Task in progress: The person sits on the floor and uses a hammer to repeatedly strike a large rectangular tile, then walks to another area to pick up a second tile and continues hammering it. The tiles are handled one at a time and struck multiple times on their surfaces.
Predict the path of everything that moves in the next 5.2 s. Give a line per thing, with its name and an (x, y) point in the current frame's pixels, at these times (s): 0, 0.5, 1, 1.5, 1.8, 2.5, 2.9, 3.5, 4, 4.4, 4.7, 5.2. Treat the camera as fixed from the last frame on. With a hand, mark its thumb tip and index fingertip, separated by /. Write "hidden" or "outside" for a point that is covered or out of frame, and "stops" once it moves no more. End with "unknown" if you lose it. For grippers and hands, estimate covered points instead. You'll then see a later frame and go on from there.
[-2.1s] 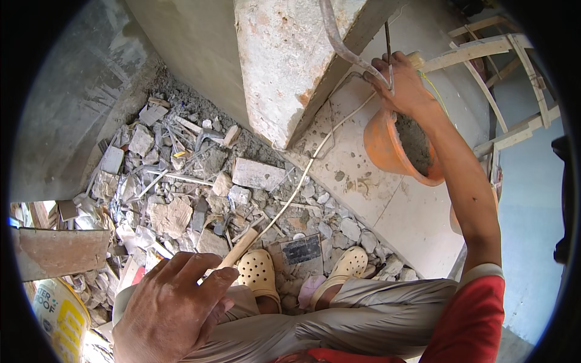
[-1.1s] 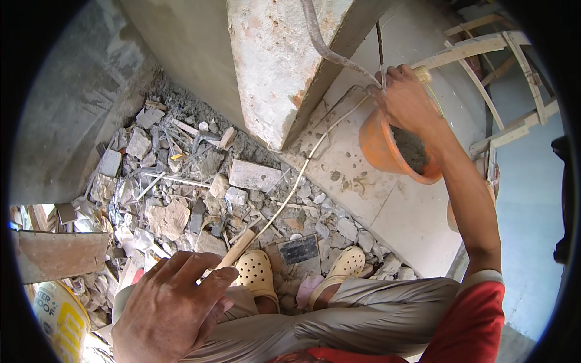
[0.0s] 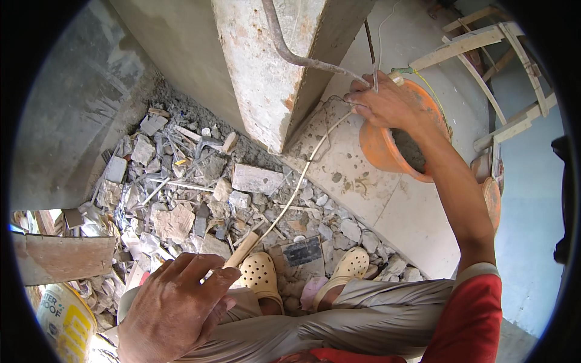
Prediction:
wooden-handled hatchet hammer: (241, 251) (241, 251) (241, 251) (241, 251) (241, 251) (241, 251) (241, 251) (241, 251) (241, 251) (241, 251) (187, 279) outside
wooden-handled trowel: (395, 80) (408, 73) (470, 119) (430, 137) (457, 143) stops
left hand: (230, 303)/(234, 279) (230, 302)/(236, 277) (256, 288)/(258, 260) (280, 196)/(278, 193) (257, 235)/(258, 227) unknown
right hand: (361, 106)/(355, 100) (395, 90)/(388, 79) (480, 133)/(482, 129) (422, 154)/(423, 143) (461, 208)/(455, 189) (480, 334)/(464, 326) (504, 259)/(481, 251) (517, 295)/(504, 288) outside (264, 282)/(248, 260) (252, 259)/(245, 249) (322, 361)/(343, 334)

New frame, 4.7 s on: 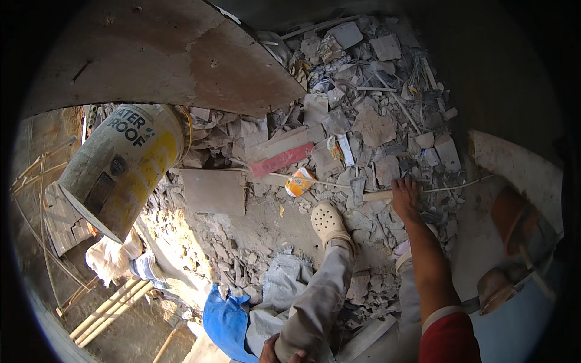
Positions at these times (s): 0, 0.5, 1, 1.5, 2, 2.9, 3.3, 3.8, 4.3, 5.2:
wooden-handled hatchet hammer: (385, 194) (442, 282) (450, 348) outside hidden hidden hidden hidden hidden hidden
long brown rectangular board: (136, 59) (136, 59) hidden (48, 233) (71, 294) (26, 169) hidden hidden hidden hidden
right hand: (395, 194)/(396, 183) (440, 303)/(454, 294) (434, 358)/(437, 355) outside unknown

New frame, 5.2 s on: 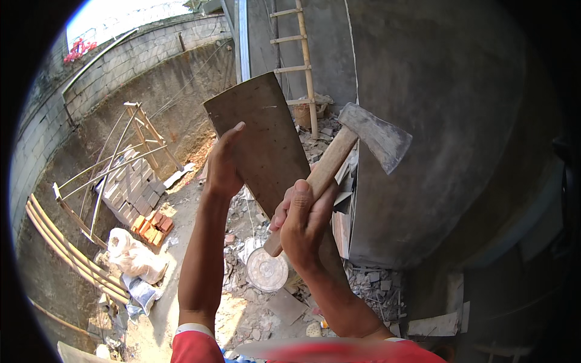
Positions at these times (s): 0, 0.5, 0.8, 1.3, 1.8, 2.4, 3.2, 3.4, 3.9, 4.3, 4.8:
wooden-handled hatchet hammer: (327, 168) (288, 161) (293, 163) (322, 159) (340, 162) (396, 159) (398, 165) (390, 187) (402, 191) (462, 210) (448, 303)
long brown rectangular board: (272, 154) (268, 144) (273, 141) (290, 148) (359, 211) (334, 187) (336, 181) (335, 174) (411, 213) (456, 200) (418, 254)
metal nail: (270, 107) hidden hidden hidden hidden hidden (310, 242) (323, 213) (351, 198) (455, 217) (447, 297)
left hand: (235, 125)/(256, 124) (250, 122)/(268, 121) (252, 121)/(275, 117) (262, 119)/(282, 117) (231, 99)/(270, 100) (273, 113)/(291, 112) (289, 227)/(311, 223) (320, 215)/(331, 204) (355, 203)/(361, 189) (455, 210)/(437, 172) (441, 197)/(428, 155)
right hand: (298, 174)/(301, 168) (276, 171)/(280, 180) (285, 174)/(287, 183) (302, 171)/(308, 178) (300, 204)/(352, 174) (382, 167)/(386, 167) (381, 172)/(388, 171) (369, 202)/(388, 196) (384, 228)/(390, 199) (453, 235)/(453, 224) (445, 300)/(449, 303)

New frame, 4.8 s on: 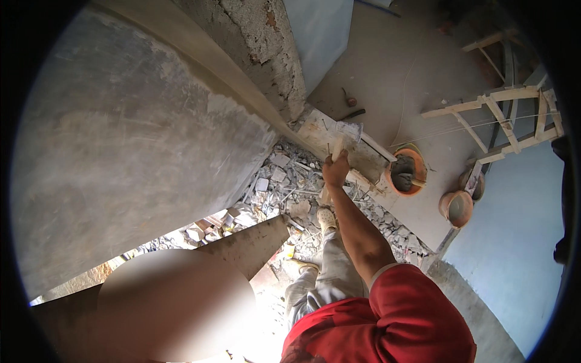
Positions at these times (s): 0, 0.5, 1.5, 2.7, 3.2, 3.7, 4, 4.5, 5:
wooden-handled hatchet hammer: (337, 152) (342, 142) (244, 295) (197, 304) (190, 306) (140, 270) (169, 285) (216, 304) (207, 278)
long brown rectangular board: (191, 281) (197, 273) (131, 340) (114, 326) (112, 324) (120, 265) (126, 269) (138, 267) (150, 265)
metal nail: hidden hidden hidden hidden hidden (180, 306) (194, 283) (194, 290) (202, 299)
right hand: (329, 155)/(338, 152) (334, 146)/(345, 141) (247, 307)/(249, 300) (204, 322)/(207, 317) (201, 330)/(206, 318) (196, 311)/(189, 292) (201, 313)/(197, 293) (200, 303)/(198, 286) (202, 297)/(213, 273)

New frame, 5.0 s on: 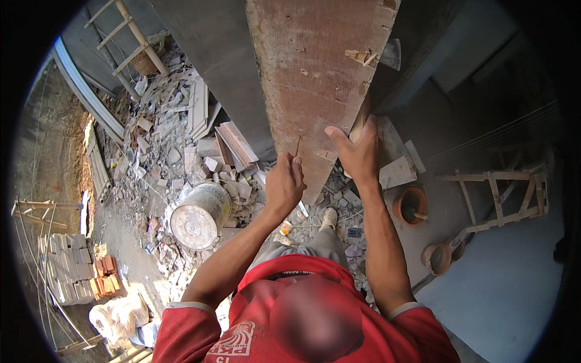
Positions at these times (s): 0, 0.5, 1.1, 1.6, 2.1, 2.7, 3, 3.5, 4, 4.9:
wooden-handled hatchet hammer: (365, 109) (368, 109) (361, 98) (367, 115) (358, 124) (403, 133) (397, 135) (402, 136) (371, 173) (289, 188)
long brown rectangular board: (313, 77) (337, 54) (268, 11) (265, 54) (250, 126) (298, 175) (296, 178) (288, 175) (178, 166) (114, 226)
metal nail: (298, 147) (305, 163) (331, 119) (349, 157) hidden hidden hidden hidden hidden hidden
left hand: (298, 154)/(292, 161) (301, 176)/(302, 181) (321, 136)/(321, 128) (340, 164)/(336, 164) (264, 128)/(257, 107) (222, 129)/(231, 138) (210, 140)/(217, 149) (205, 142)/(210, 150) (158, 118)/(179, 121) (84, 176)/(88, 186)
right hand: (330, 129)/(358, 116) (340, 123)/(363, 109) (337, 136)/(348, 130) (366, 158)/(354, 143) (351, 162)/(346, 157) (389, 136)/(393, 141) (387, 138)/(393, 143) (392, 141)/(399, 144) (360, 188)/(365, 192) (295, 210)/(290, 219)

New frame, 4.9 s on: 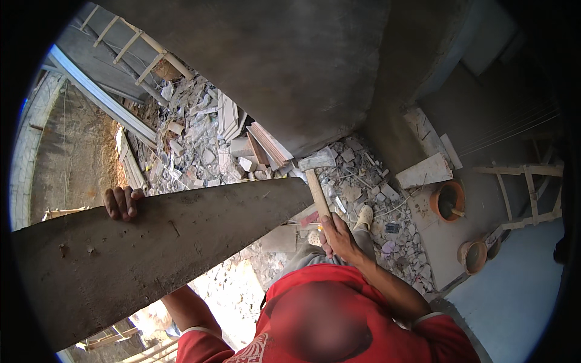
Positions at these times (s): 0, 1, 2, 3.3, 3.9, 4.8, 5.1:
wooden-handled hatchet hammer: (319, 195) (341, 167) (323, 213) (337, 169) (329, 176) (253, 140) (135, 150)
long brown rectangular board: (145, 250) (152, 264) (161, 270) (160, 270) (158, 278) (120, 239) (186, 156)
left hand: (111, 209)/(116, 217) (99, 242)/(103, 251) (152, 245)/(156, 245) (80, 280)/(83, 289) (78, 283)/(82, 291) (111, 228)/(116, 215) (141, 192)/(164, 169)
right hand: (325, 218)/(321, 226) (331, 198)/(325, 204) (331, 233)/(332, 240) (341, 188)/(337, 196) (333, 194)/(332, 201) (252, 199)/(264, 184) (150, 199)/(146, 147)

